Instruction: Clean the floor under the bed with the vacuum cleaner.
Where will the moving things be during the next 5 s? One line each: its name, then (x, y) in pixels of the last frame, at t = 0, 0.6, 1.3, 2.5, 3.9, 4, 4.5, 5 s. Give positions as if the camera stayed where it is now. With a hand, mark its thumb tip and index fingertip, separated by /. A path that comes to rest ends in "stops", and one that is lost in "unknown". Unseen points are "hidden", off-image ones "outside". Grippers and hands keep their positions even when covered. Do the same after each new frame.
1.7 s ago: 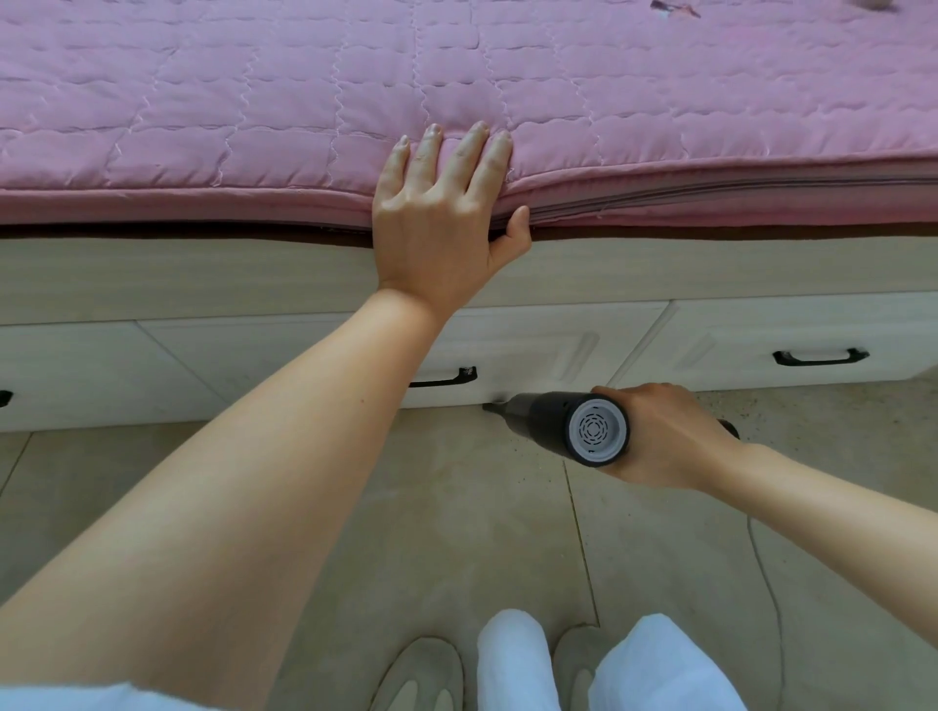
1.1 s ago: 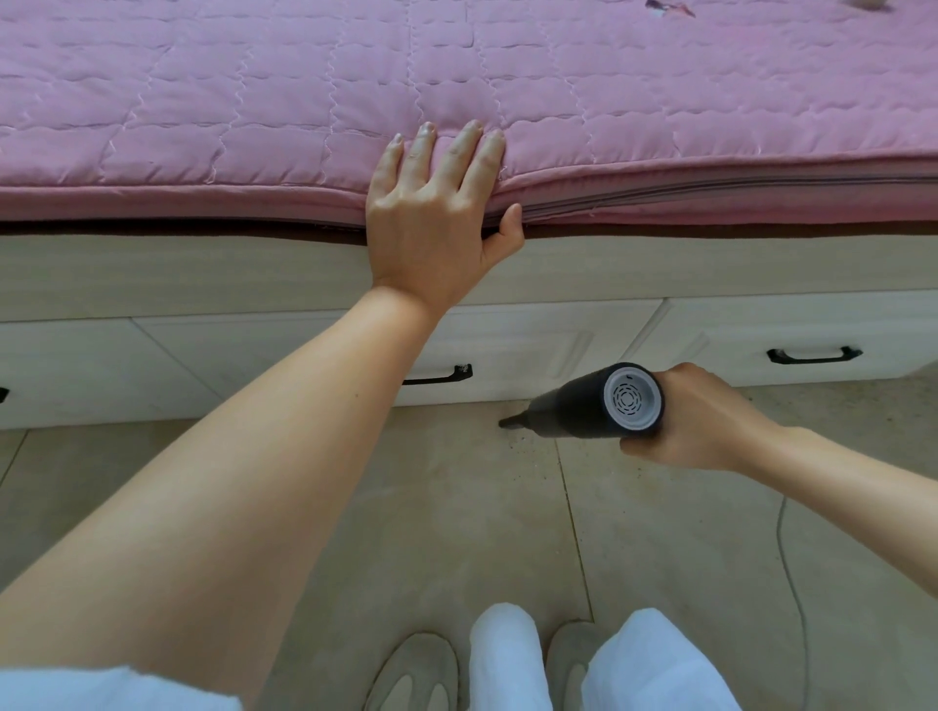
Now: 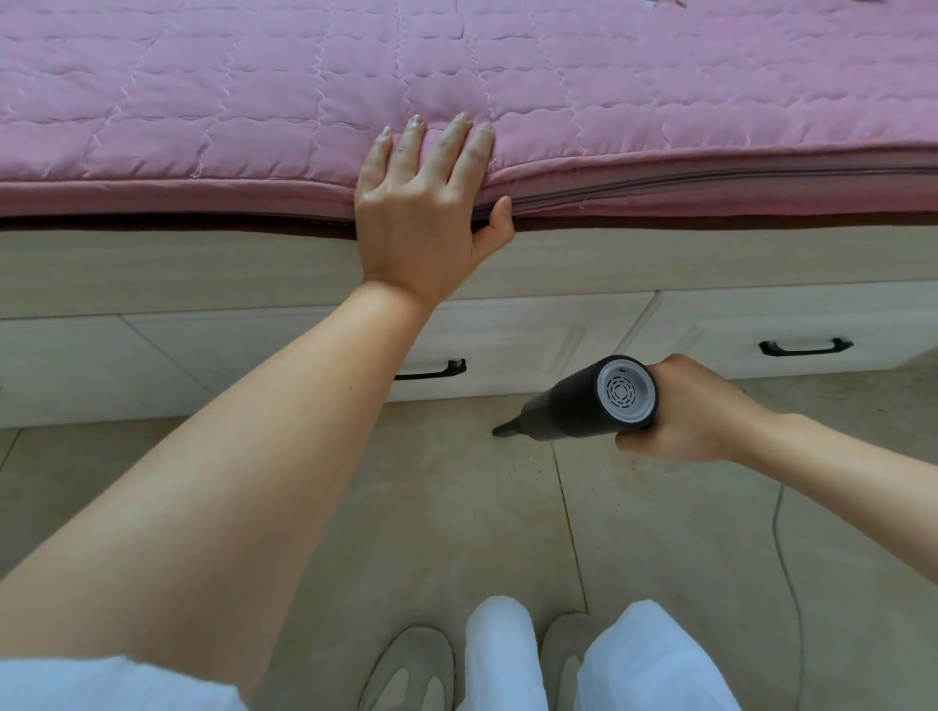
black handheld vacuum cleaner: (583, 403) (592, 407) (584, 397) (653, 467) (687, 443) (684, 433) (671, 422) (654, 405)
left hand: (489, 184)/(468, 126) (482, 180)/(466, 123) (507, 171)/(487, 118) (588, 204)/(567, 133) (612, 187)/(576, 129) stops
right hand: (631, 436)/(642, 419) (637, 445)/(648, 426) (632, 422)/(639, 400) (719, 488)/(708, 459) (749, 467)/(743, 439) (739, 459)/(738, 437) (720, 451)/(728, 431) (692, 436)/(692, 409)

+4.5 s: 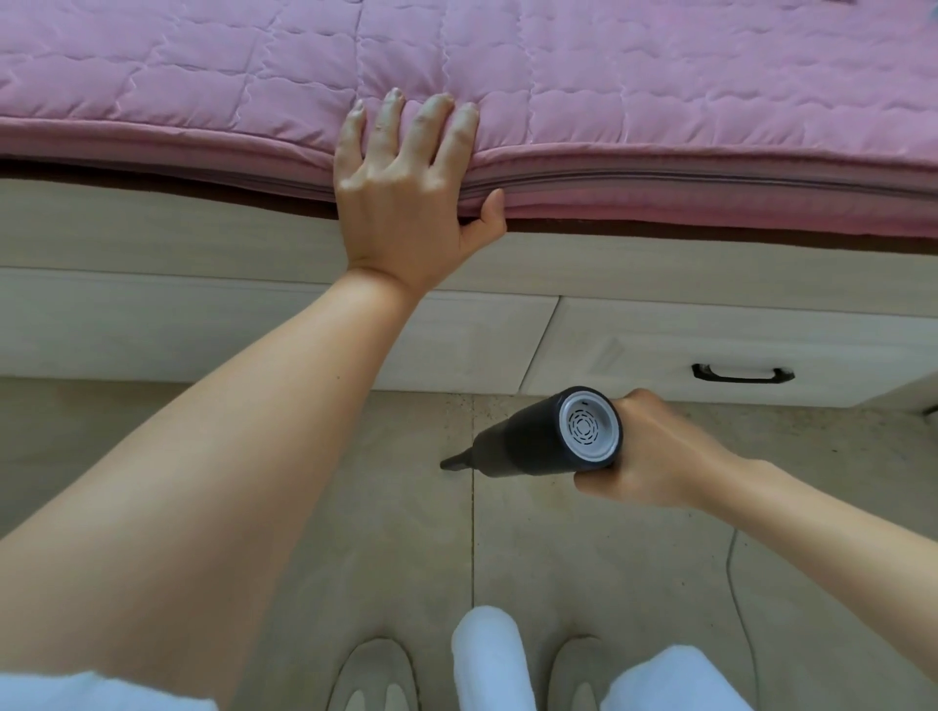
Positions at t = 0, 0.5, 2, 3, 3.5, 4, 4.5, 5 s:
black handheld vacuum cleaner: (542, 438) (529, 418) (546, 415) (553, 430) (551, 418) (566, 446) (559, 450) (569, 482)
right hand: (588, 476)/(597, 455) (564, 456)/(565, 426) (570, 443)/(569, 407) (579, 464)/(574, 423) (586, 453)/(577, 416) (614, 484)/(609, 469) (605, 487)/(596, 471) (628, 514)/(639, 486)

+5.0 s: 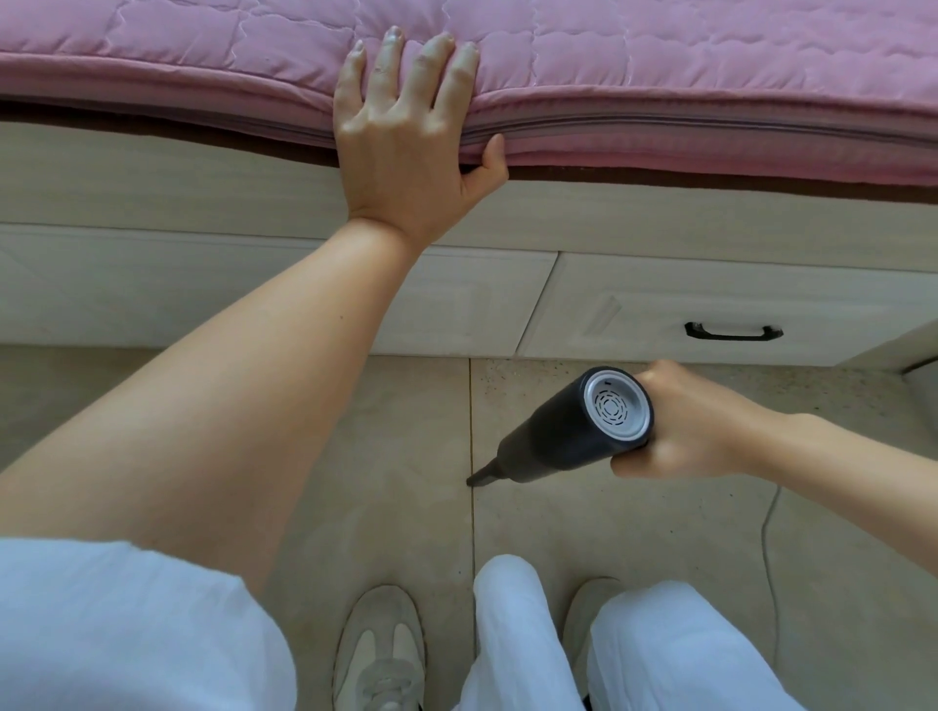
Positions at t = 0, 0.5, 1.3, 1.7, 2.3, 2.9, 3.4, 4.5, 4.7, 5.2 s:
black handheld vacuum cleaner: (569, 428) (570, 447) (606, 427) (628, 444) (679, 457) (669, 427) (639, 412) (604, 373) (599, 366) (622, 370)
left hand: (485, 124)/(453, 45) (486, 127)/(453, 44) (490, 115)/(451, 40) (514, 110)/(474, 31) (572, 109)/(541, 57) (564, 115)/(539, 57) (561, 121)/(536, 61) (551, 120)/(532, 61) stops
right hand: (625, 457)/(637, 429) (631, 472)/(638, 445) (667, 450)/(663, 424) (693, 459)/(686, 429) (748, 469)/(736, 437) (726, 454)/(732, 429) (686, 440)/(702, 422) (629, 400)/(620, 366) (621, 393)/(610, 354) (644, 397)/(635, 361)

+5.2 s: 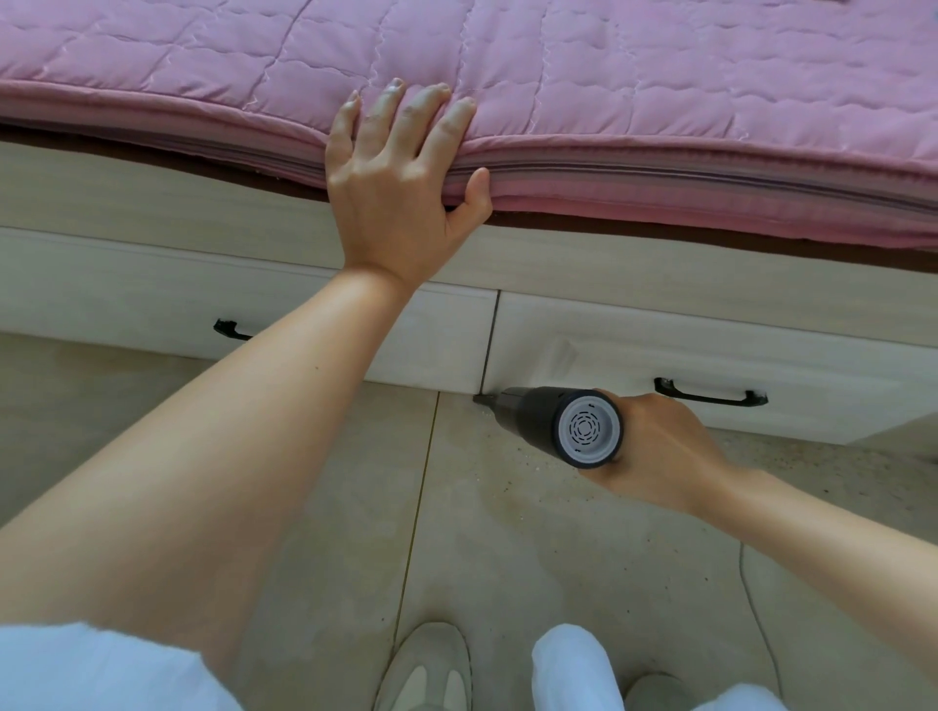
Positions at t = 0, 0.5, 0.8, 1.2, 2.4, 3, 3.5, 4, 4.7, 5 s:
black handheld vacuum cleaner: (554, 421) (572, 426) (575, 429) (568, 423) (583, 450) (629, 481) (660, 485) (657, 473) (638, 452) (624, 430)
left hand: (468, 155)/(452, 101) (466, 156)/(451, 101) (468, 158)/(452, 98) (469, 157)/(453, 99) (471, 155)/(452, 90) (688, 198)/(665, 114) (678, 201)/(664, 122) stops
right hand: (571, 453)/(571, 412) (601, 467)/(595, 432) (607, 474)/(613, 456) (593, 465)/(588, 433) (630, 494)/(631, 480) (692, 523)/(696, 494) (725, 524)/(730, 494) (717, 516)/(725, 486) (688, 492)/(712, 479) (662, 475)/(682, 457)

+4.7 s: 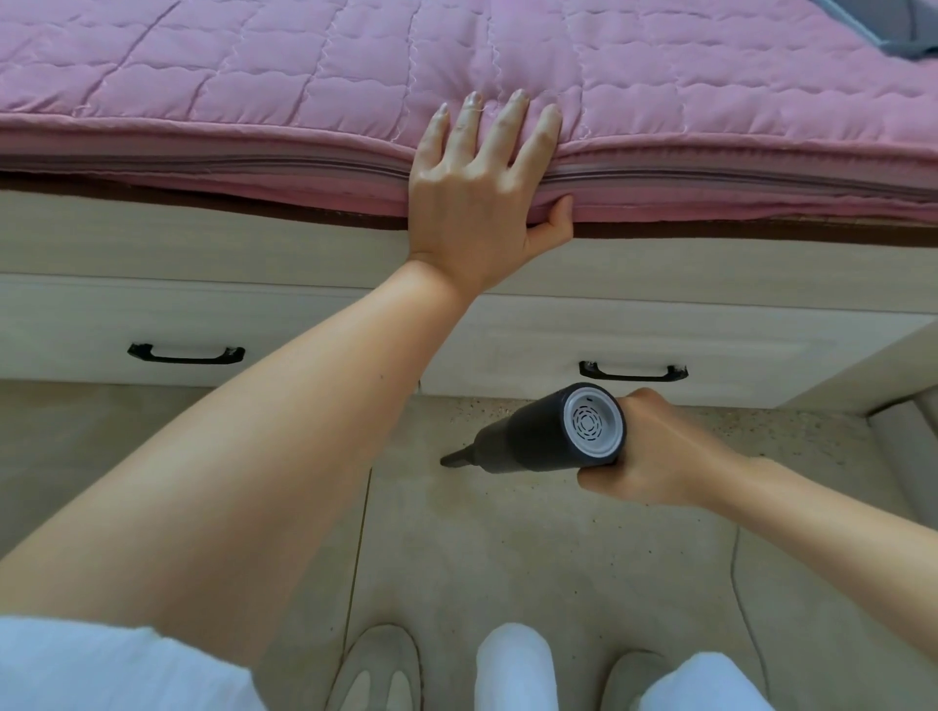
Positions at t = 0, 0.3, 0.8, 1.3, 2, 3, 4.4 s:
black handheld vacuum cleaner: (544, 437) (530, 417) (560, 438) (528, 414) (505, 414) (587, 413) (597, 425)
right hand: (594, 472)/(609, 457) (570, 457)/(583, 438) (608, 471)/(623, 453) (556, 440)/(544, 399) (525, 439)/(531, 403) (628, 447)/(623, 422) (644, 459)/(639, 438)

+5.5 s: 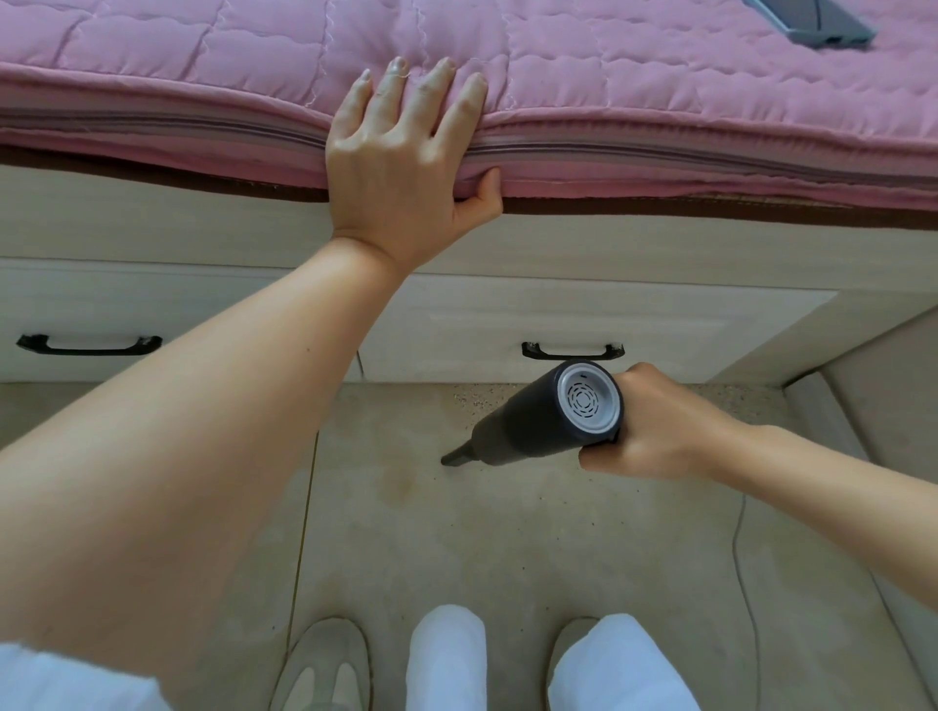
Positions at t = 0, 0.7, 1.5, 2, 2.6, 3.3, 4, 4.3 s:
black handheld vacuum cleaner: (541, 418) (549, 451) (539, 506) (519, 519) (503, 495) (568, 494) (579, 436) (583, 431)
right hand: (594, 451)/(600, 428) (607, 477)/(612, 451) (609, 521)/(611, 495) (583, 532)/(585, 501) (568, 515)/(572, 489) (633, 508)/(641, 481) (638, 465)/(651, 437) (642, 449)/(651, 430)

